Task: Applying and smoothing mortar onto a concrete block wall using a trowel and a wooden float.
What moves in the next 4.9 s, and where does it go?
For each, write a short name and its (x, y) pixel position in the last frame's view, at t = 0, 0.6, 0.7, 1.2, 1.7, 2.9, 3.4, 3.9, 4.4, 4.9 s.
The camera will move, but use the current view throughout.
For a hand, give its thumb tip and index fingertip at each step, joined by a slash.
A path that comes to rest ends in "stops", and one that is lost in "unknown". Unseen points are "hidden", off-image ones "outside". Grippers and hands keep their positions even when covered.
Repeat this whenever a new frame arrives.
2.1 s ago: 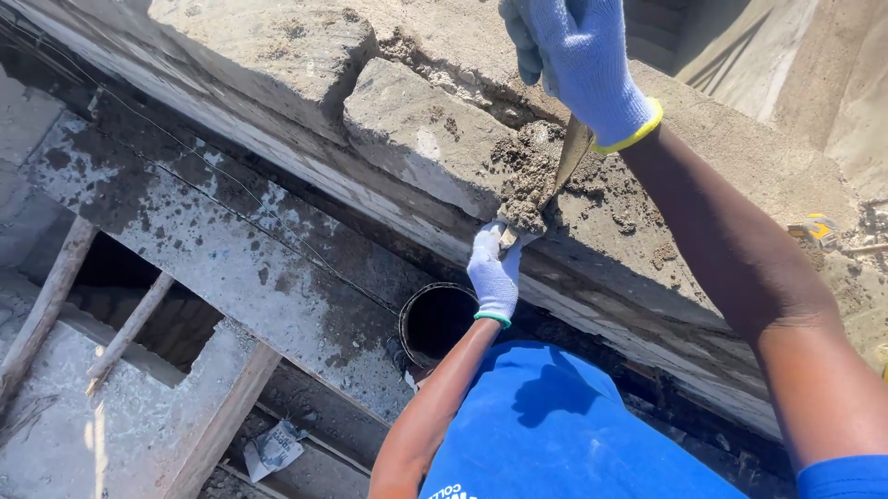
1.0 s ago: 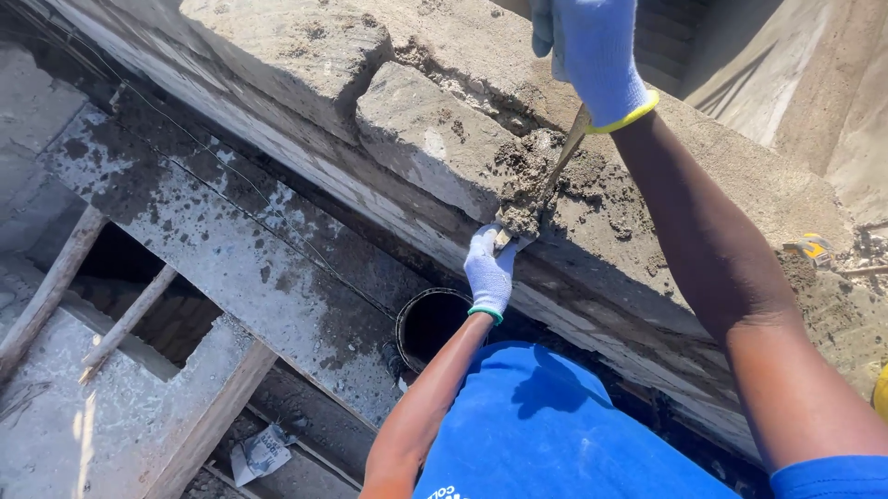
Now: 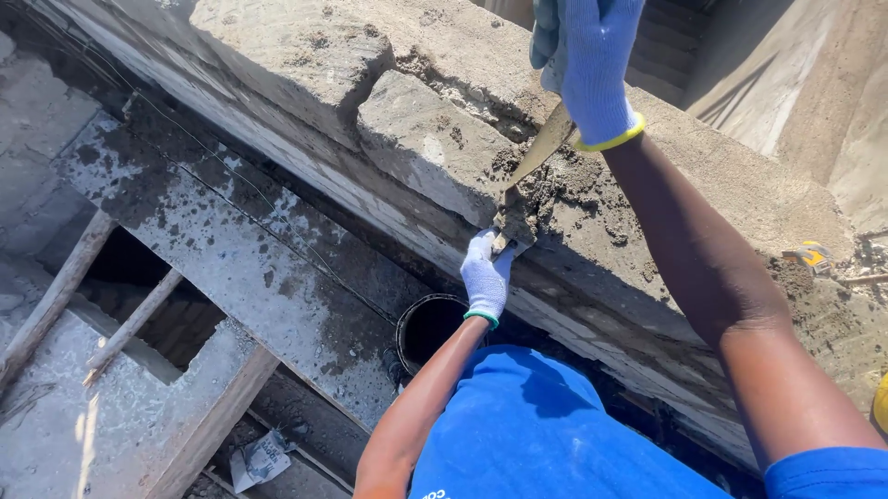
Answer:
steel trowel with white handle: (547, 141) (567, 143) (555, 154) (538, 180) (545, 180) (574, 162) (570, 199) (602, 193) (573, 172) (569, 174)
left hand: (507, 247)/(496, 230) (510, 246)/(495, 232) (508, 248)/(497, 233) (500, 248)/(495, 240) (514, 246)/(501, 242) (505, 253)/(500, 250) (505, 250)/(495, 250) (502, 252)/(495, 249) (504, 252)/(495, 240) (505, 254)/(496, 240)
right hand: outside/(553, 21) outside/(559, 25) (553, 2)/(548, 34) (505, 31)/(505, 61) (523, 32)/(520, 66) outside/(633, 37) (537, 44)/(530, 53) (584, 13)/(562, 22) (577, 21)/(563, 74) (571, 35)/(555, 72)

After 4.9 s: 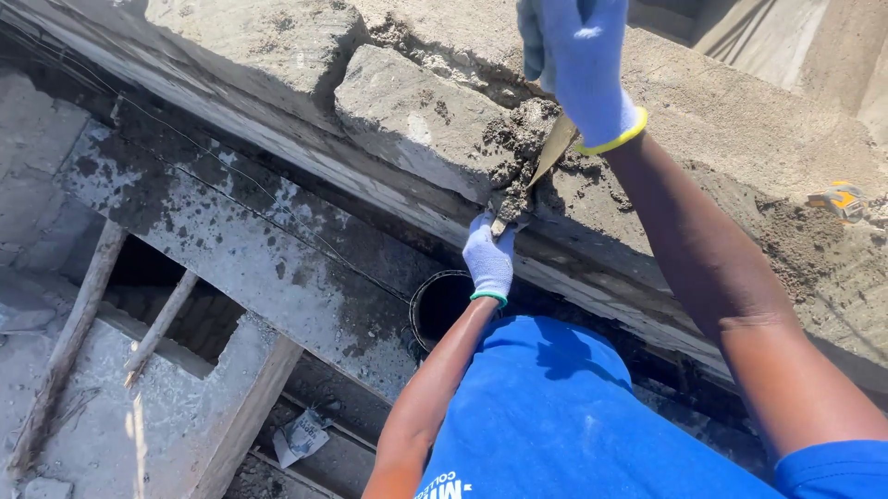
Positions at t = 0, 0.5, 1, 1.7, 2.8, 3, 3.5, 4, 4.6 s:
steel trowel with white handle: (556, 141) (592, 96) (593, 174) (665, 246) (710, 249) (671, 276) (518, 236) (604, 232) (464, 204)
wooden float: (505, 218) (506, 218) (502, 217) (501, 212) (499, 209) (503, 215) (498, 206) (381, 143) (382, 98)
left hand: (506, 227)/(495, 213) (506, 231)/(496, 215) (505, 226)/(496, 215) (503, 224)/(491, 211) (510, 223)/(491, 219) (511, 229)/(493, 224) (491, 218)/(488, 219) (373, 146)/(364, 154) (375, 98)/(357, 82)
right hand: outside/(529, 26) outside (823, 163)/(769, 179) outside/(868, 285) (684, 316)/(694, 305) (626, 348)/(653, 336) (506, 310)/(523, 286) (594, 323)/(602, 295) (416, 276)/(443, 268)

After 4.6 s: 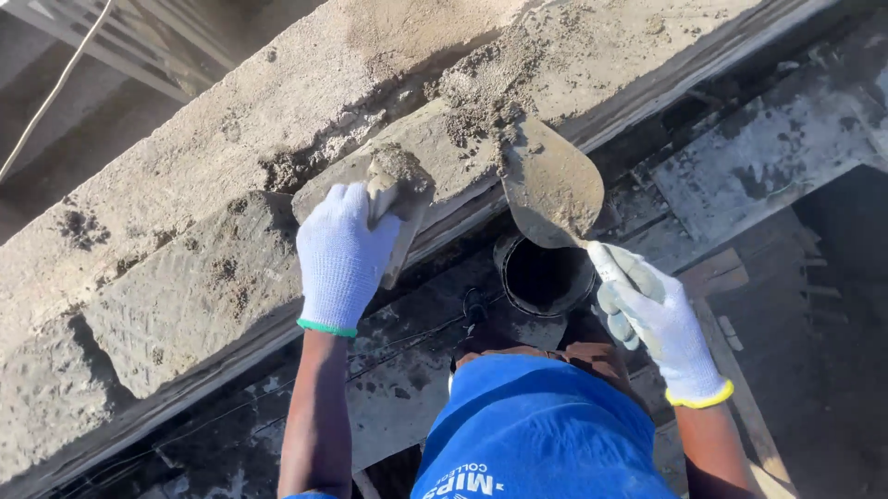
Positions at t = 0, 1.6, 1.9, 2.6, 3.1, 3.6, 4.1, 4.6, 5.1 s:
steel trowel with white handle: (552, 187) (537, 406) (541, 369) (551, 371) (552, 328) (516, 290) (520, 296) (513, 292) (524, 295)
mortar bucket: (547, 272) (547, 272) (547, 272) (547, 272) (550, 284) (546, 294) (547, 293) (540, 296) (541, 299)
right hand: (606, 274)/(599, 244) (501, 476)/(507, 445) (502, 434)/(515, 410) (516, 409)/(518, 405) (527, 359)/(527, 356) (514, 302)/(516, 292) (518, 313)/(519, 298) (512, 307)/(510, 292) (511, 310)/(511, 308)

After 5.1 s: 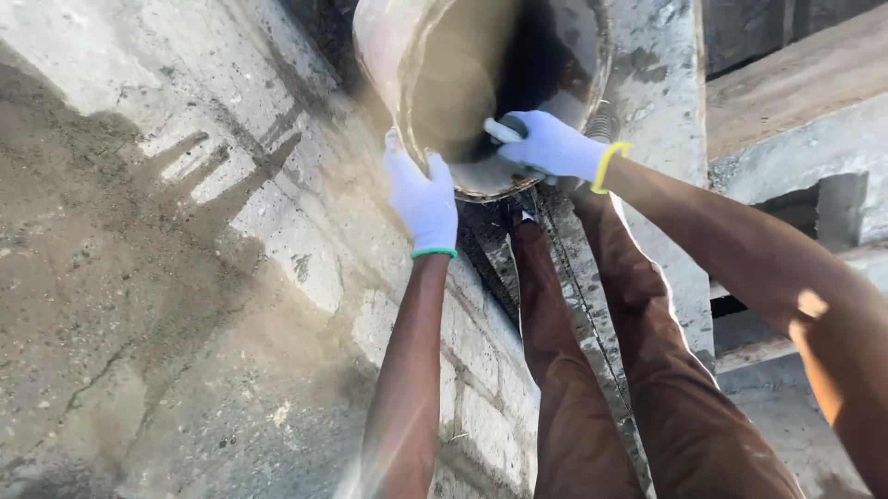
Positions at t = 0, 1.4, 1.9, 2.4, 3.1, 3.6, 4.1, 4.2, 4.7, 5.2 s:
steel trowel with white handle: (479, 118) (635, 216) outside outside hidden hidden hidden hidden hidden hidden
mortar bucket: (488, 83) (532, 187) stops
left hand: (424, 151)/(391, 130) (450, 306)/(424, 286) outside outside unknown
right hand: (507, 160)/(504, 152) (747, 372)/(718, 304) outside outside unknown

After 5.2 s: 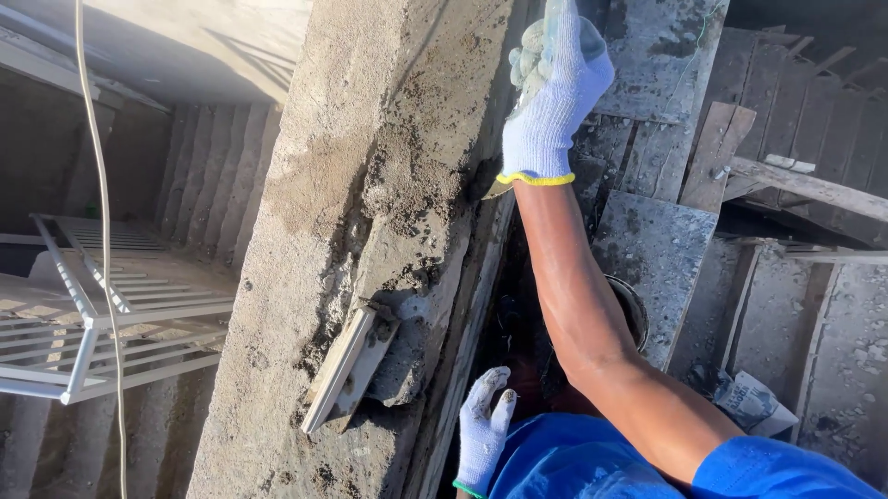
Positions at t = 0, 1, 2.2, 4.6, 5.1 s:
steel trowel with white handle: (497, 189) hidden (626, 250) (512, 247) (512, 250)
left hand: (513, 391)/(508, 370) (510, 392)/(506, 372) (568, 356)/(571, 339) unknown
right hand: outside/(544, 56) (474, 52)/(473, 105) (874, 243)/(834, 266) (506, 262)/(505, 271) (525, 264)/(516, 270)

